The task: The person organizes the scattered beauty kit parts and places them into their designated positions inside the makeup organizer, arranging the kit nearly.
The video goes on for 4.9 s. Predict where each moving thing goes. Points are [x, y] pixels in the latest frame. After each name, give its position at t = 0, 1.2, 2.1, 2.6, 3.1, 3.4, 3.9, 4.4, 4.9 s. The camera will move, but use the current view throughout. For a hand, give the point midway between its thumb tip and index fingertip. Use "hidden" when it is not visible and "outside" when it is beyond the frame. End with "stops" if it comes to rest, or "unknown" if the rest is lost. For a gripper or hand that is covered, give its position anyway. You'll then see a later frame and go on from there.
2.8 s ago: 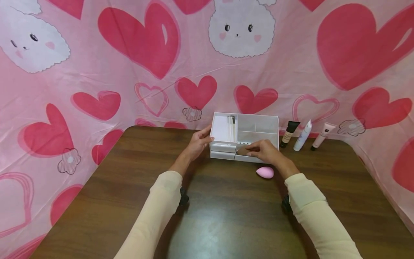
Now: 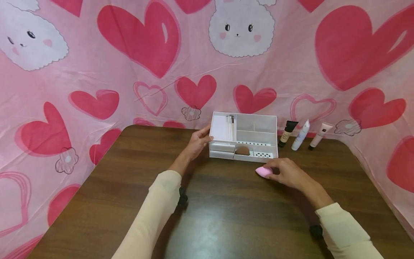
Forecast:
pink makeup sponge: [264, 172] [264, 172] [265, 162] [264, 153] stops
right hand: [267, 174] [267, 174] [268, 164] [268, 154] [266, 151] stops

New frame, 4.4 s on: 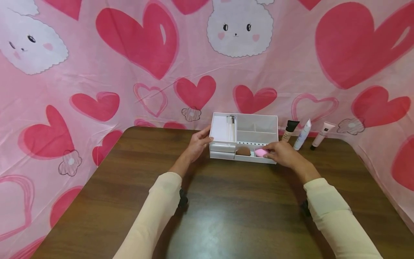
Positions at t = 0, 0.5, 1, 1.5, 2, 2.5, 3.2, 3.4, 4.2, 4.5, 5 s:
right hand: [264, 153] [264, 153] [265, 153] [273, 149] [285, 145] [312, 132] [337, 120] [332, 122] stops

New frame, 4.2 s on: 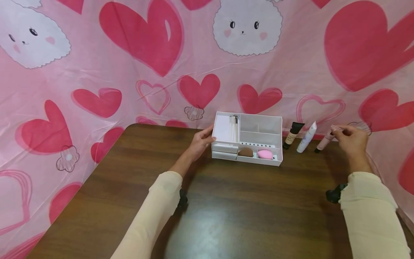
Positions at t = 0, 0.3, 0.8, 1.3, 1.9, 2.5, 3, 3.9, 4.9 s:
pink cosmetic tube: [327, 138] [326, 138] [326, 137] [332, 132] [331, 130] [311, 125] [288, 122] [263, 117] [257, 120]
right hand: [338, 126] [338, 127] [337, 123] [343, 116] [342, 112] [320, 107] [295, 105] [270, 101] [260, 104]

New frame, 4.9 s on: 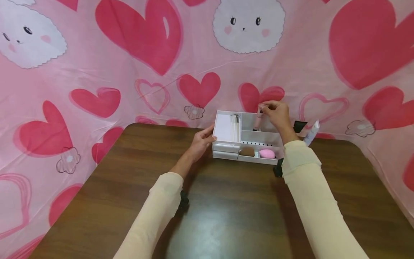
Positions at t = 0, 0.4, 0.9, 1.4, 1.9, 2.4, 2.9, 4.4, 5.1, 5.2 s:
right hand: [262, 103] [259, 106] [259, 108] [260, 109] [261, 111] [267, 110] [276, 106] [319, 112] [320, 121] [319, 122]

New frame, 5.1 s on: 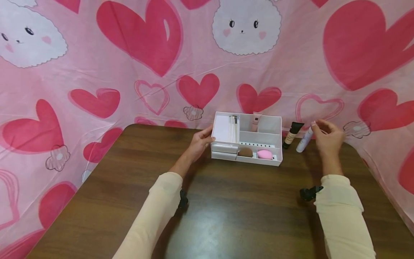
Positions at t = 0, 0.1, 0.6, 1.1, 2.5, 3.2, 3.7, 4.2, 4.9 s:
white cosmetic tube: [305, 138] [306, 138] [308, 138] [308, 138] [311, 133] [299, 127] [290, 123] [283, 119] [269, 121]
right hand: [317, 122] [315, 122] [317, 123] [317, 123] [321, 116] [310, 109] [299, 107] [290, 103] [272, 107]

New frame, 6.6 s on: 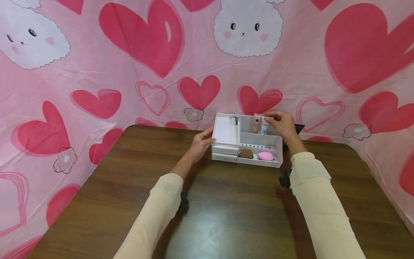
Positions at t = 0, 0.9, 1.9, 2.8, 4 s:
black and beige foundation tube: [298, 129] [298, 129] [298, 129] [293, 138] [292, 139]
right hand: [267, 115] [277, 110] [300, 115] [298, 124] [298, 124]

